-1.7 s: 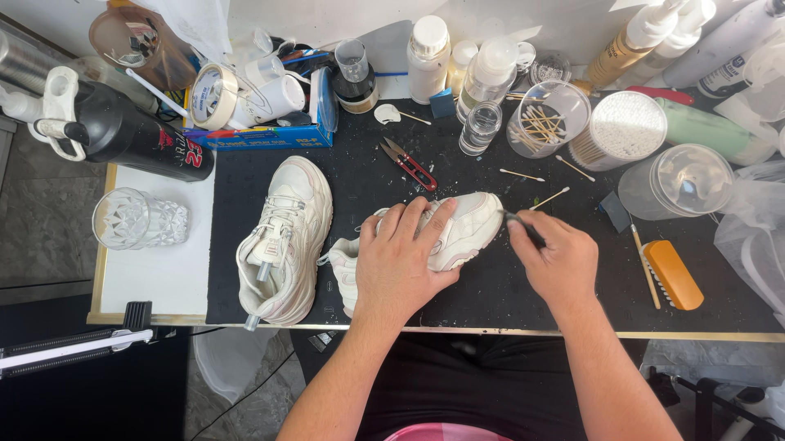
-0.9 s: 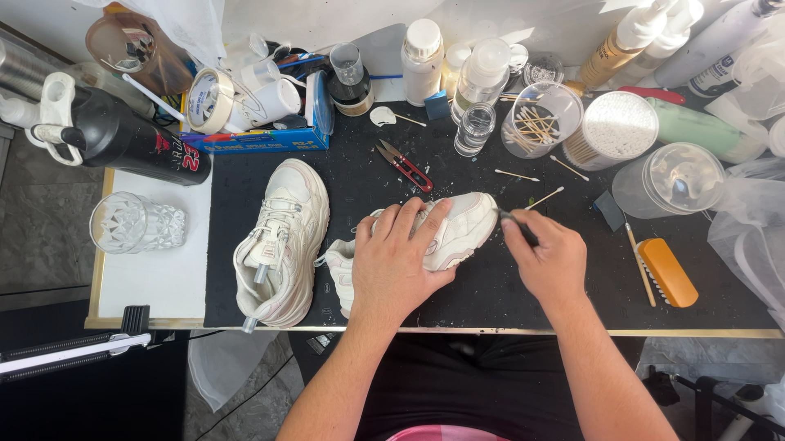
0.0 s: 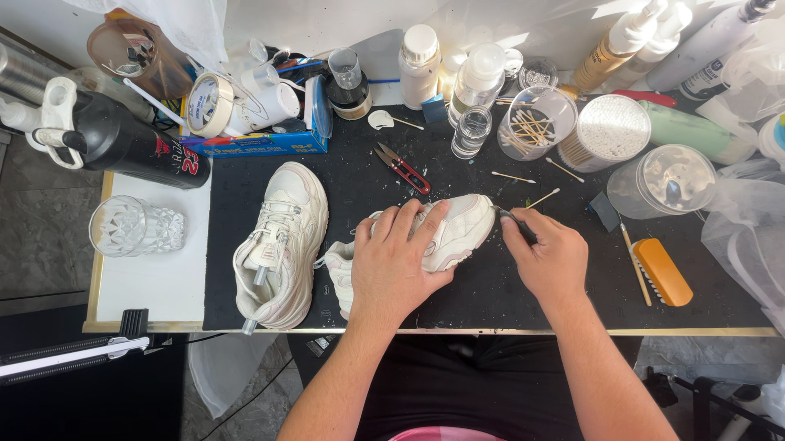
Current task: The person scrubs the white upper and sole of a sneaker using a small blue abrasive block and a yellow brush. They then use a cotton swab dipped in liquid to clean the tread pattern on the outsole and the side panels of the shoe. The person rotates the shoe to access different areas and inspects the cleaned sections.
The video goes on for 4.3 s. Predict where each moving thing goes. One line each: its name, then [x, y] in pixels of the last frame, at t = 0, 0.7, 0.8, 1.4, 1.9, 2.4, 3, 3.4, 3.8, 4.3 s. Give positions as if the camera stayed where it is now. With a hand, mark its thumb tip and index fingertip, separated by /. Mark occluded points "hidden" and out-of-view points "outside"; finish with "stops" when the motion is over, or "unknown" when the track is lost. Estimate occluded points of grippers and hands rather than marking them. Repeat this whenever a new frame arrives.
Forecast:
metal utility blade: [513, 218] [519, 213] [517, 217] [517, 226] [512, 228] [510, 234] [512, 230] [512, 232] [510, 240] [516, 226]
right hand: [504, 223]/[510, 214] [514, 216]/[519, 208] [508, 220]/[512, 213] [508, 227]/[510, 222] [503, 230]/[507, 223] [502, 234]/[507, 228] [506, 230]/[512, 223] [505, 232]/[511, 228] [502, 238]/[507, 233] [507, 225]/[514, 219]

